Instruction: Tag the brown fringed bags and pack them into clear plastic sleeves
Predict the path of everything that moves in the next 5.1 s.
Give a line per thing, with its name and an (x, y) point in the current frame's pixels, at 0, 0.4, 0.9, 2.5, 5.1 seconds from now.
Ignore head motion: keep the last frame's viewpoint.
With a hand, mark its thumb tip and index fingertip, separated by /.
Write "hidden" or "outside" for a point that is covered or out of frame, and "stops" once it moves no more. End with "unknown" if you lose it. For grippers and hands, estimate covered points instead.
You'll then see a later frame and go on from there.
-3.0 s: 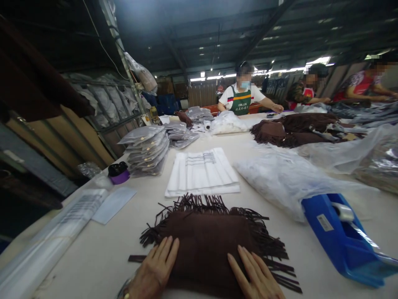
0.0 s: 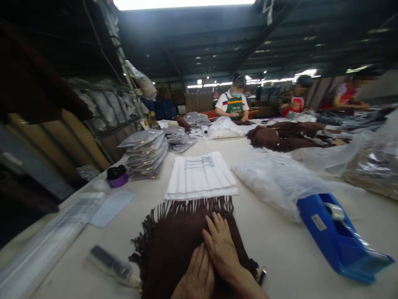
brown fringed bag: (187, 248) (183, 255) (193, 254) (186, 249) (186, 249)
plastic-wrapped strap: (113, 265) (113, 265) (113, 265) (86, 274) hidden
left hand: (208, 277)/(215, 261) (168, 280)/(182, 256) (153, 279)/(168, 263) (131, 275)/(131, 262) (188, 256)/(186, 231)
right hand: (205, 232)/(207, 217) (241, 246)/(233, 228) (254, 260)/(242, 254) unknown

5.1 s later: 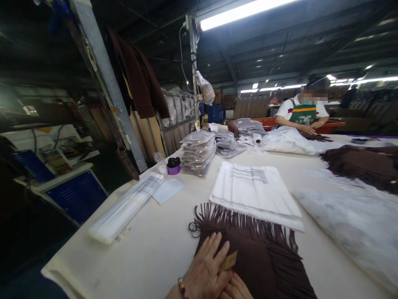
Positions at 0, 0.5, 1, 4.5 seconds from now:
brown fringed bag: (249, 259) (249, 259) (249, 259) (240, 230)
brown paper hang tag: (229, 261) outside (158, 261) hidden
left hand: (231, 273)/(230, 244) outside/(226, 284) (168, 239)/(162, 231) (207, 220)/(211, 215)

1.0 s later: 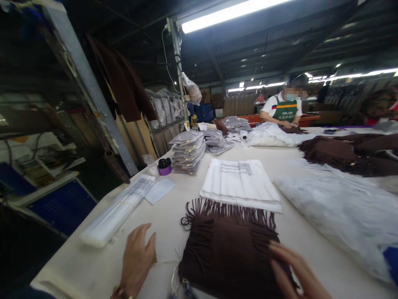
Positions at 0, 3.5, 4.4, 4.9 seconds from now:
brown fringed bag: (231, 253) (220, 213) (221, 218) (226, 220)
left hand: (160, 233)/(155, 228) (197, 213)/(201, 208) (198, 218)/(202, 216) (205, 236)/(208, 231)

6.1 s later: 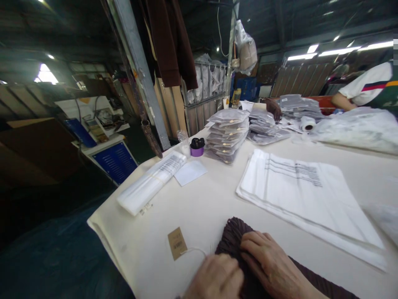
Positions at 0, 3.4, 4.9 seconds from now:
brown fringed bag: (267, 270) outside (289, 297)
left hand: (222, 276)/(233, 263) (214, 246)/(211, 241) unknown
right hand: (243, 253)/(239, 259) outside unknown

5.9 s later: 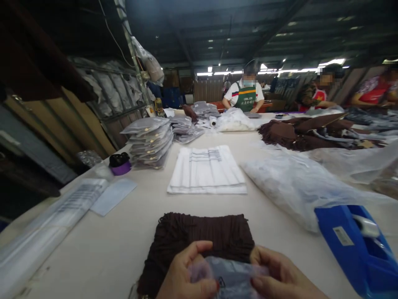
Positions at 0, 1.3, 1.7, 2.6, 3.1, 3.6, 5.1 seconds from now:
small clear plastic bag: (229, 278) (196, 243) (195, 244) (205, 242) (222, 229) (222, 229) hidden
right hand: (241, 268)/(250, 271) (204, 257)/(195, 243) (205, 258)/(197, 245) (214, 263)/(207, 262) (289, 241)/(279, 227) (275, 212)/(267, 205) (215, 176)/(212, 177)

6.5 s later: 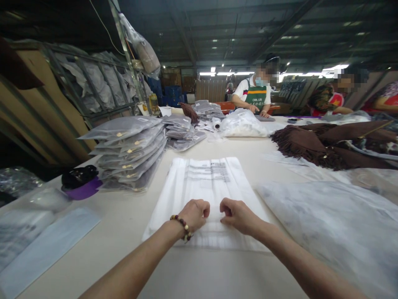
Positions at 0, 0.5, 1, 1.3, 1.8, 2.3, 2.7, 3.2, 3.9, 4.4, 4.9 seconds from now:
left hand: (199, 220)/(205, 219) (200, 224)/(205, 214) (205, 229)/(203, 219) (205, 230)/(202, 219) (205, 231)/(203, 218) (205, 233)/(203, 220) (201, 236)/(203, 220) (189, 218)/(191, 227) (191, 227)/(188, 225) (196, 218)/(191, 220) (189, 218)/(195, 217)
right hand: (227, 220)/(222, 215) (223, 219)/(226, 214) (214, 224)/(220, 218) (215, 226)/(219, 218) (213, 220)/(218, 218) (214, 216)/(218, 218) (217, 222)/(223, 225) (219, 224)/(224, 229) (202, 222)/(203, 225) (204, 218)/(204, 221) (206, 215)/(206, 224)

